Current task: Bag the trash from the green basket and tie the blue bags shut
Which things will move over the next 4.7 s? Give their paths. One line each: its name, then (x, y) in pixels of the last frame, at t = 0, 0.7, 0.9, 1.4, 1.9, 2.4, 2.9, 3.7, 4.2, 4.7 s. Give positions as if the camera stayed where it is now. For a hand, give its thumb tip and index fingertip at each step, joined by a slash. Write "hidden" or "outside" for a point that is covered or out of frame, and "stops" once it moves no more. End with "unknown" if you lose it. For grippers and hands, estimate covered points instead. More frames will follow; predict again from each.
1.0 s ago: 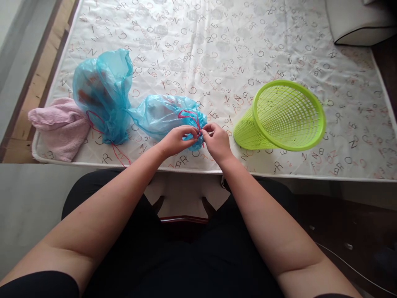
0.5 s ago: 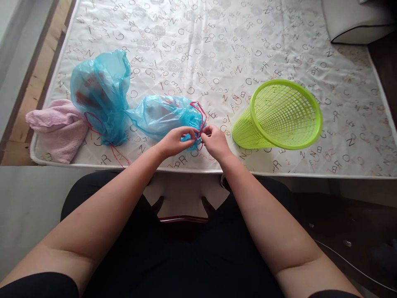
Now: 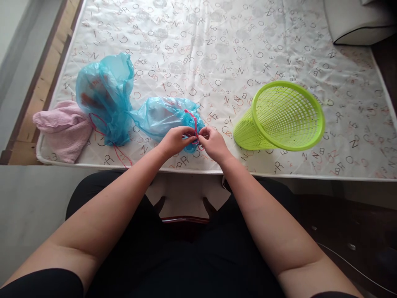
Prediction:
left hand: (196, 138)/(197, 137) (194, 135)/(196, 136) (194, 136)/(195, 136) (190, 134)/(189, 136) (191, 134)/(191, 135) (191, 133)/(188, 136) (197, 137)/(195, 134) (195, 138)/(194, 138) (192, 140)/(192, 141) (194, 138)/(189, 141)

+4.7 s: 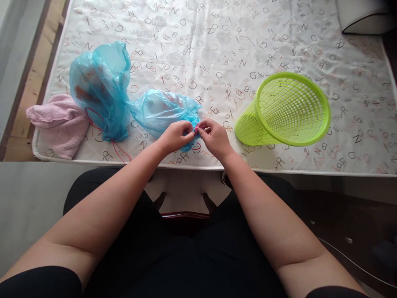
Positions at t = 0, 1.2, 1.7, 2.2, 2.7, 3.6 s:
right hand: (198, 129)/(198, 129) (202, 129)/(200, 123) (221, 114)/(218, 110) (228, 106)/(219, 117) (241, 107)/(235, 102) (197, 130)/(199, 127)

